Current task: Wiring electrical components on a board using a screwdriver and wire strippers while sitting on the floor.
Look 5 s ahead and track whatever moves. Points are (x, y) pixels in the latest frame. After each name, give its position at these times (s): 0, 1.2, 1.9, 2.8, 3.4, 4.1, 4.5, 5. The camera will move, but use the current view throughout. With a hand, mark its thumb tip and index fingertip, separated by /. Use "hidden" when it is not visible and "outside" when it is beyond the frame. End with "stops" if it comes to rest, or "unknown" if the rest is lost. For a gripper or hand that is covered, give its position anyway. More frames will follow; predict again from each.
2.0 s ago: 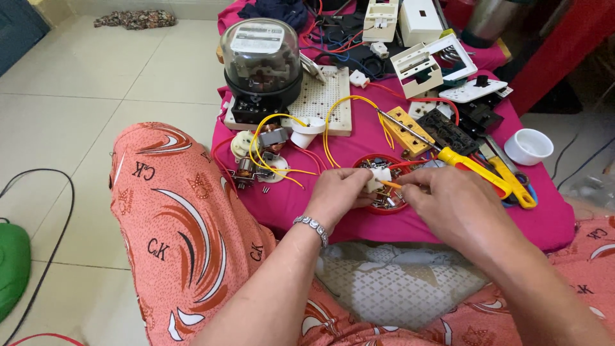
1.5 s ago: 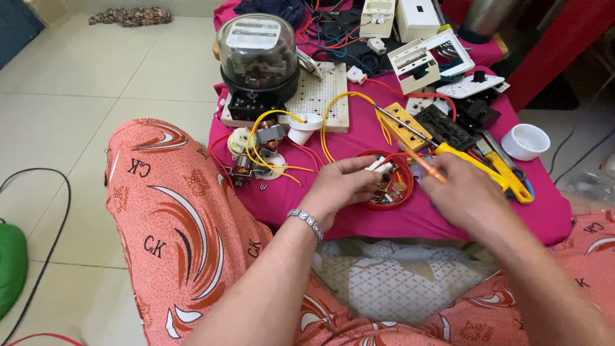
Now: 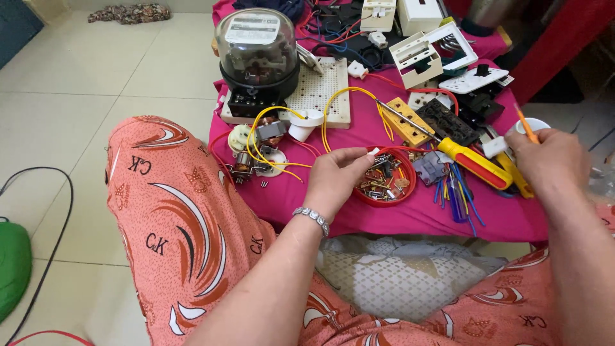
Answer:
small orange screwdriver: (529, 130) (398, 151) (379, 161) (392, 135) (381, 143) (396, 133) (388, 141) (388, 146)
white plug cover half: (494, 147) (489, 162) stops
white plug body half: (373, 152) (379, 154) (361, 162) (361, 134) (356, 142) (366, 132) (362, 139) (361, 146)
thin red wire: (399, 149) hidden hidden (370, 156) (371, 161) (371, 167) (366, 166) (360, 157)
brass plug prong: hidden hidden hidden hidden hidden (348, 136) (340, 138) (342, 148)
left hand: (369, 160)/(367, 156) (367, 156)/(372, 152) (350, 152)/(353, 155) (359, 142)/(348, 141) (357, 149)/(341, 134) (359, 144)/(343, 139) (359, 145)/(347, 130) (364, 154)/(358, 129)
right hand: (515, 134)/(533, 146) (380, 164)/(380, 151) (364, 173)/(361, 149) (371, 147)/(369, 134) (367, 153)/(365, 139) (374, 144)/(376, 134) (370, 155)/(370, 141) (376, 155)/(375, 141)

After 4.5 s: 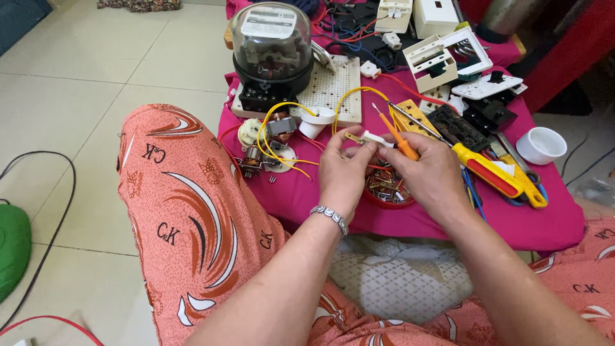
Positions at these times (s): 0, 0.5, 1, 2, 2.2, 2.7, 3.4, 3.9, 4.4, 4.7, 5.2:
small orange screwdriver: (403, 143) (402, 148) (497, 118) (484, 127) (431, 148) (391, 159) (396, 175) (389, 171) (383, 161) (382, 153) (383, 155)
white plug body half: (377, 139) (375, 147) (476, 112) (472, 132) (471, 137) stops
thin red wire: (379, 167) (372, 158) (366, 149) (382, 148) (383, 150) (393, 150) stops
brass plug prong: (354, 138) (355, 148) (325, 155) (355, 142) (359, 140) (364, 137) (363, 135) (363, 137) (365, 139) hidden hidden
left hand: (373, 146)/(361, 131) (377, 155)/(372, 130) (339, 157)/(323, 137) (347, 138)/(346, 135) (350, 134)/(353, 134) (358, 134)/(359, 129) (358, 134)/(359, 129) (362, 138)/(362, 131) stops
right hand: (383, 156)/(383, 142) (389, 157)/(388, 143) (485, 125)/(495, 124) (503, 139)/(490, 129) (440, 158)/(430, 143) (398, 174)/(391, 161) (397, 167)/(386, 169) (394, 166)/(384, 170) (391, 179)/(383, 161) (399, 171)/(384, 157) (405, 169)/(386, 160)

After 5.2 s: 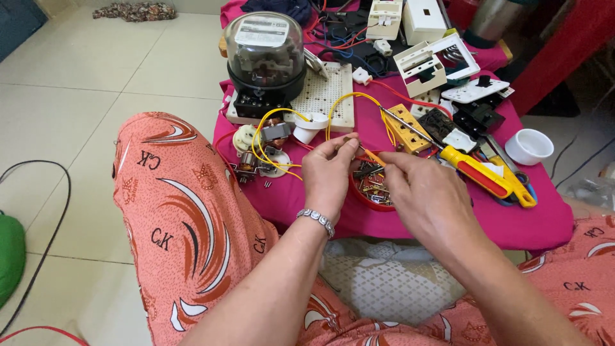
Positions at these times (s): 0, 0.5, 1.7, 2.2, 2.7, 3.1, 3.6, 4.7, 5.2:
small orange screwdriver: (375, 158) (372, 158) (388, 167) (391, 166) (391, 167) (388, 167) (389, 167) (385, 167) (384, 168)

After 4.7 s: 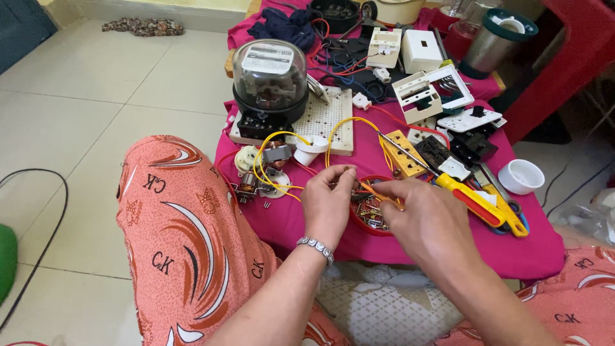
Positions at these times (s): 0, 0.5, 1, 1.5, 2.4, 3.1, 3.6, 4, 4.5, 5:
small orange screwdriver: (383, 197) (381, 198) (392, 192) (381, 174) (383, 170) (378, 174) (404, 166) (400, 168) (395, 165) (403, 160)
thin red wire: (375, 178) (375, 179) (368, 188) (361, 194) (364, 197) (366, 203) (379, 193) stops
brass plug prong: hidden hidden (347, 191) (349, 195) (348, 198) (349, 210) (358, 197) (356, 194) stops
left hand: (350, 176)/(356, 171) (352, 177)/(356, 171) (344, 170)/(348, 168) (345, 170)/(348, 168) (345, 164)/(349, 162) (337, 167)/(346, 170) (332, 169)/(338, 161) (368, 170)/(364, 168) (366, 168)/(363, 165) (367, 165)/(365, 162)
right hand: (387, 208)/(374, 195) (385, 205)/(378, 195) (392, 210)/(386, 193) (367, 188)/(365, 183) (369, 188)/(367, 181) (368, 190)/(356, 181) (385, 182)/(383, 171) (379, 181)/(379, 174) (380, 182)/(376, 175) (382, 172)/(379, 177)

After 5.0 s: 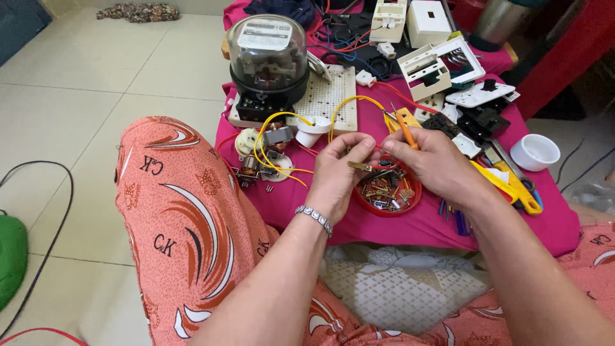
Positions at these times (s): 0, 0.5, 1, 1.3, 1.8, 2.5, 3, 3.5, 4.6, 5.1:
small orange screwdriver: (407, 134) (398, 134) (406, 140) (409, 127) (392, 153) (402, 145) (380, 163) (371, 161) (381, 177) (370, 158)
thin red wire: (383, 168) (380, 161) (382, 171) (375, 158) (367, 153) (366, 159) (382, 153) stops
brass plug prong: (360, 166) (357, 158) (360, 170) (351, 163) (347, 158) (333, 164) (351, 133) stops
left hand: (371, 141)/(369, 138) (365, 140)/(363, 139) (372, 139)/(373, 139) (352, 135)/(352, 136) (347, 138)/(345, 141) (316, 125)/(314, 101) (341, 133)/(338, 114) (342, 138)/(339, 118) (343, 136)/(343, 120) (342, 136)/(344, 120)
right hand: (386, 147)/(383, 152) (376, 152)/(377, 146) (385, 146)/(385, 152) (382, 148)/(380, 132) (370, 169)/(370, 155) (387, 159)/(386, 138) (380, 185)/(377, 153) (376, 179)/(369, 160) (373, 158)/(366, 161) (372, 163)/(373, 164)

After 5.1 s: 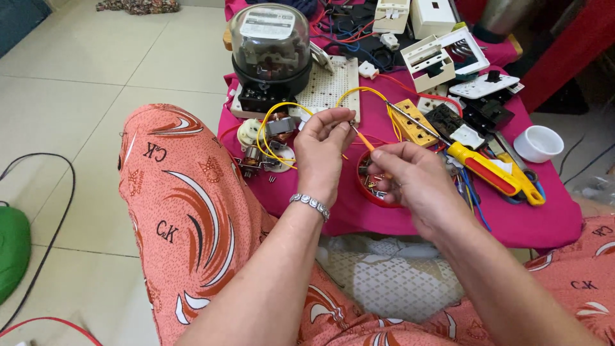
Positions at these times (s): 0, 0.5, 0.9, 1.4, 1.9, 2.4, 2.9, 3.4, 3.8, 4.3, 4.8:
small orange screwdriver: (372, 149) (385, 168) (385, 169) (387, 165) (385, 163) (385, 162) (380, 167) (404, 125) (410, 137) (399, 152) (385, 154)
thin red wire: (384, 142) (389, 144) (393, 144) (396, 145) (402, 146) (402, 146) (398, 145) (391, 146) (384, 147) (379, 141) (377, 145)
brass plug prong: (352, 123) (353, 121) (353, 120) (354, 121) (355, 120) (356, 118) (346, 116) (376, 131) (386, 139) (365, 127) (356, 128)
left hand: (344, 126)/(346, 111) (346, 126)/(347, 110) (345, 125)/(346, 109) (347, 125)/(348, 110) (347, 126)/(347, 110) (349, 125)/(350, 108) (338, 120)/(334, 106) (364, 127)/(366, 112) (380, 145)/(383, 135) (362, 136)/(365, 125) (354, 133)/(353, 126)
right hand: (374, 153)/(374, 155) (381, 148)/(375, 157) (382, 147)/(372, 157) (383, 147)/(372, 155) (385, 139)/(368, 155) (383, 145)/(372, 151) (376, 146)/(362, 150) (386, 136)/(385, 142) (391, 141)/(394, 139) (399, 167)/(394, 138) (391, 171)/(380, 146)

